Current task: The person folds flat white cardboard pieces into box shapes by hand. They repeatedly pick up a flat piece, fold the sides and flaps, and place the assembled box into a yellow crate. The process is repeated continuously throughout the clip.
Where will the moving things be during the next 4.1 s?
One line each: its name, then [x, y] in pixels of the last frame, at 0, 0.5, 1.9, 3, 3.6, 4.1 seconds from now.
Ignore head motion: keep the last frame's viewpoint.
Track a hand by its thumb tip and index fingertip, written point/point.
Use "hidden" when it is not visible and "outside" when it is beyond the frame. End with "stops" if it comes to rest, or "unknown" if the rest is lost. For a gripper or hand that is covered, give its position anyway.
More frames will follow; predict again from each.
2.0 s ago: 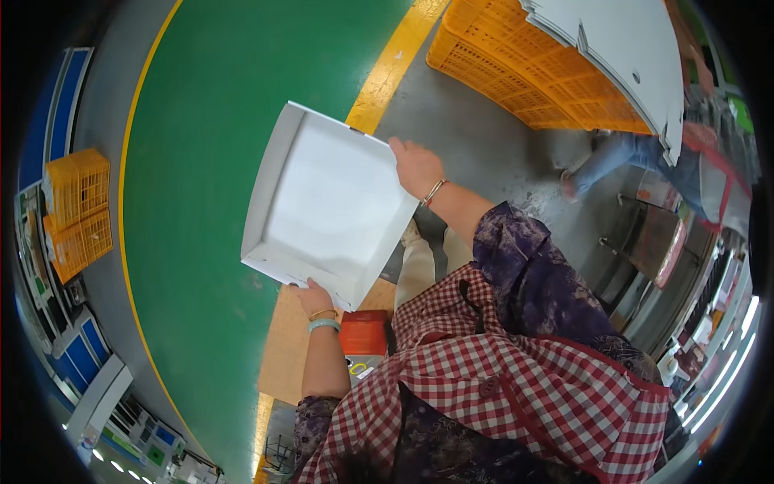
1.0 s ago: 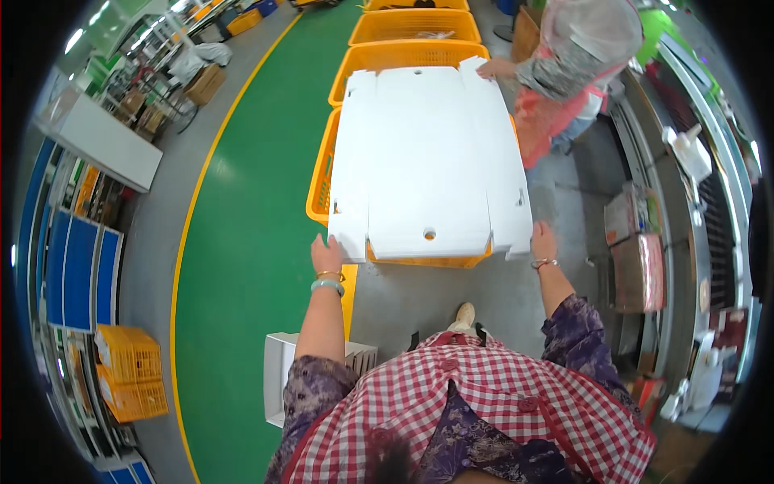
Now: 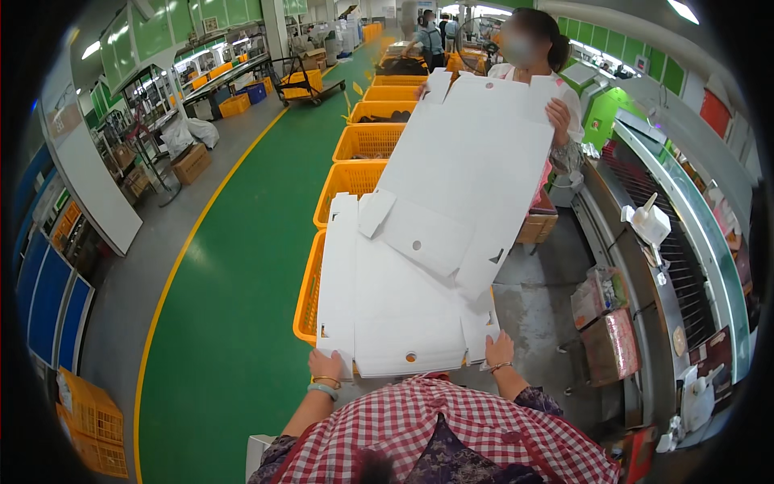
white cardboard box blank: [399, 300] [401, 294] [454, 314] [428, 329] [426, 330] [431, 311]
left hand: [334, 353]/[318, 351] [289, 321]/[293, 307] [422, 304]/[418, 297] [403, 356]/[396, 350] [413, 363]/[405, 358] [342, 376]/[355, 358]
right hand: [488, 338]/[503, 330] [523, 297]/[514, 290] [491, 281]/[495, 266] [464, 364]/[466, 358] [470, 373]/[474, 368] [510, 372]/[507, 358]

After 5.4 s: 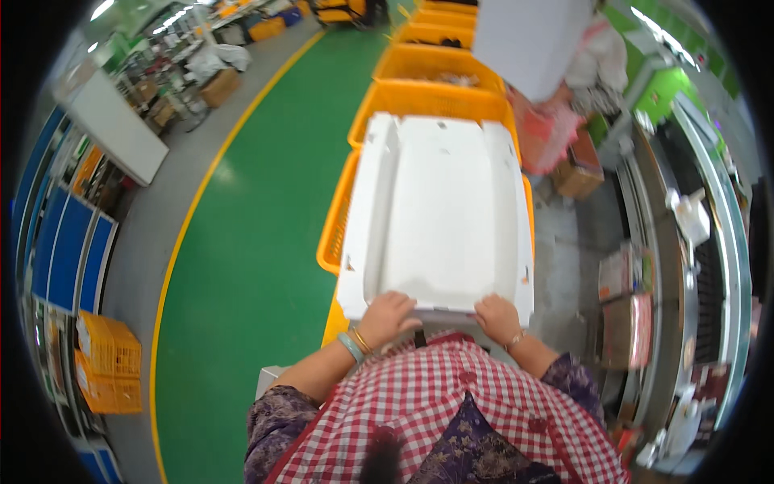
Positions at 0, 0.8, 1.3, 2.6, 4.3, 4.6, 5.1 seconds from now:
left hand: [417, 320]/[414, 304] [418, 306]/[409, 296] [419, 307]/[407, 298] [408, 307]/[392, 295] [396, 306]/[381, 304] [396, 302]/[382, 303] [410, 306]/[403, 304]
right hand: [474, 317]/[481, 313] [476, 307]/[492, 296] [477, 308]/[487, 296] [482, 303]/[494, 297] [473, 303]/[487, 296] [479, 302]/[493, 295] [488, 307]/[488, 300]

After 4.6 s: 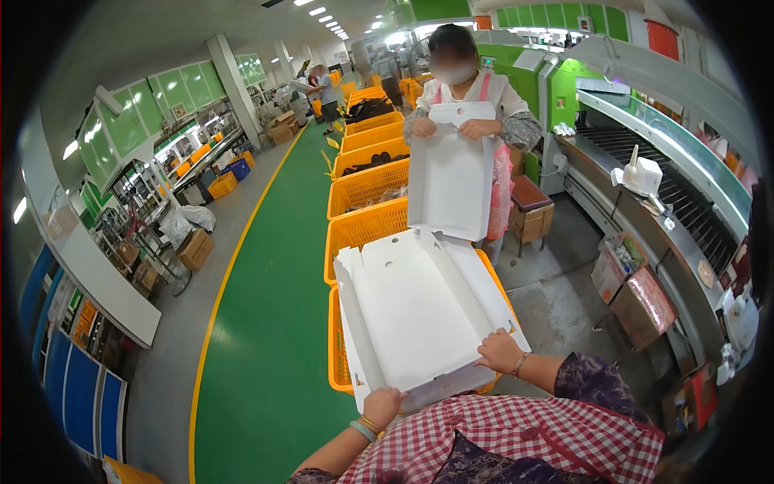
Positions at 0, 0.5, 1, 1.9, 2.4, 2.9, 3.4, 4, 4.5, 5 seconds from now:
white cardboard box blank: [420, 315] [422, 311] [420, 312] [397, 326] [417, 294] [369, 315] [385, 371] [400, 422] [410, 401] [433, 388]
left hand: [406, 395]/[396, 401] [419, 394]/[412, 394] [424, 391]/[415, 392] [452, 339]/[447, 333] [264, 359]/[270, 352] [294, 386]/[295, 367] [281, 421]/[279, 417] [331, 437]/[319, 421] [374, 404]/[366, 397] [397, 382]/[391, 380]
right hand: [476, 367]/[486, 356] [485, 366]/[482, 361] [476, 369]/[479, 365] [458, 374]/[455, 372] [504, 262]/[495, 248] [461, 209]/[435, 210] [462, 255]/[419, 264] [466, 377]/[455, 358] [458, 352]/[451, 334] [462, 350]/[456, 329]

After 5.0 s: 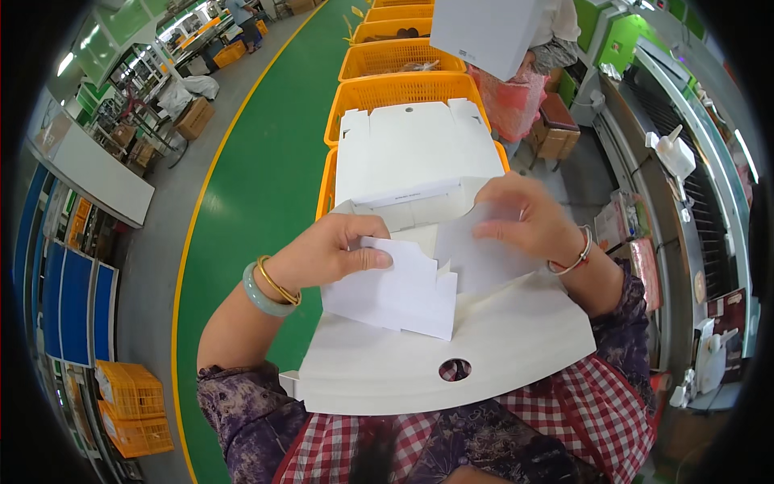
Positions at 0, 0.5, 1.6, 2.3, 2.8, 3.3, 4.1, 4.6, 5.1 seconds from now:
white cardboard box blank: [433, 278] [446, 274] [443, 278] [439, 273] [443, 275] [444, 266] [423, 225] [417, 220] [408, 233]
left hand: [391, 262]/[384, 258] [408, 265]/[402, 262] [371, 293]/[350, 259] [371, 265]/[346, 262] [411, 265]/[411, 253] [414, 268]/[420, 261] [339, 312]/[340, 289] [344, 297]/[339, 293] [354, 300]/[350, 285]
right hand: [477, 239]/[476, 211] [498, 240]/[499, 214] [517, 281]/[534, 250] [499, 290]/[525, 259] [483, 271]/[476, 251] [480, 277]/[470, 261] [525, 291]/[516, 271] [509, 281]/[506, 262] [480, 294]/[483, 271]

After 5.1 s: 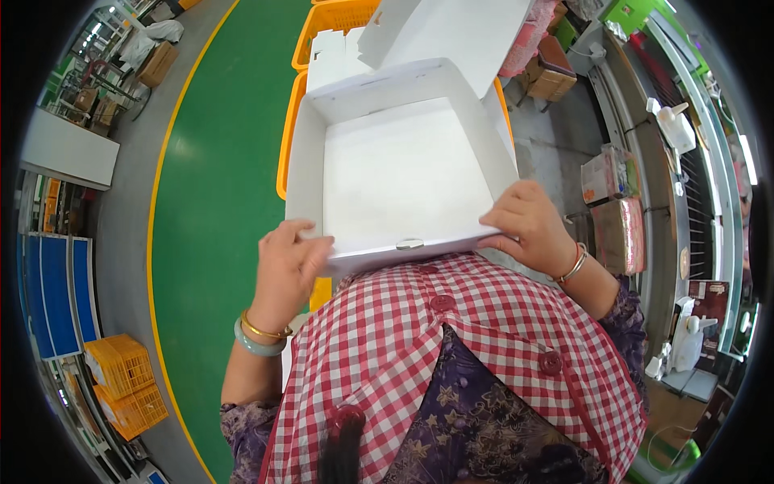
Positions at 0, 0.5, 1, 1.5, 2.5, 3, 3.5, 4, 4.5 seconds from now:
white cardboard box blank: [399, 169] [348, 117] [347, 143] [350, 142] [351, 149] [434, 87] [438, 135] [441, 133] [448, 140]
left hand: [332, 254]/[326, 236] [327, 261]/[323, 265] [337, 238]/[333, 239] [341, 231]/[331, 231] [379, 155]/[376, 144] outside outside [460, 14]/outside [482, 22]/[474, 6]
right hand: [485, 249]/[490, 222] [457, 215]/[461, 208] [455, 172]/[449, 165] [454, 178]/[449, 173] [441, 177]/[448, 145] [552, 33]/outside [549, 78]/[532, 55] [548, 79]/[535, 60] [565, 100]/[546, 83]

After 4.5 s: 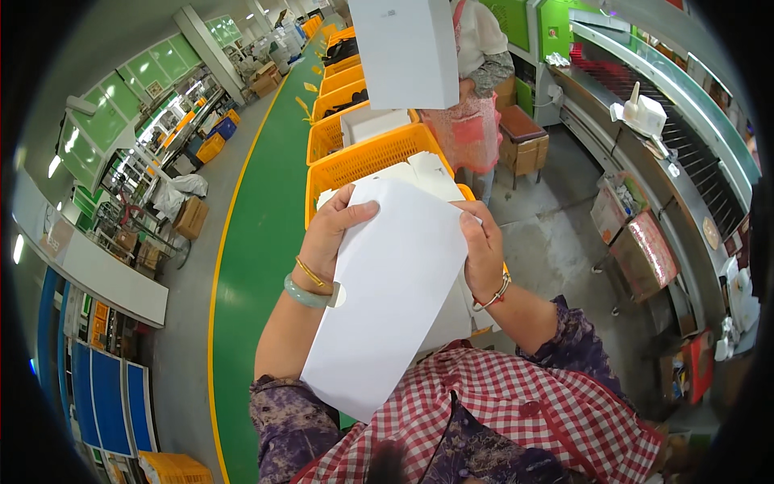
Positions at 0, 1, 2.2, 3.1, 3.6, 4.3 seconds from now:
white cardboard box blank: [385, 290] [379, 321] [380, 291] [382, 281] [388, 280] [381, 286]
left hand: [374, 207]/[376, 185] [414, 275]/[432, 283] [391, 383]/[390, 375] [438, 303]/[440, 299] [435, 308]/[438, 303] [380, 343]/[381, 337]
right hand: [463, 218]/[448, 212] [436, 293]/[413, 245] [464, 321]/[457, 306] [454, 334]/[449, 326] [460, 330]/[452, 317] [458, 323]/[452, 313]

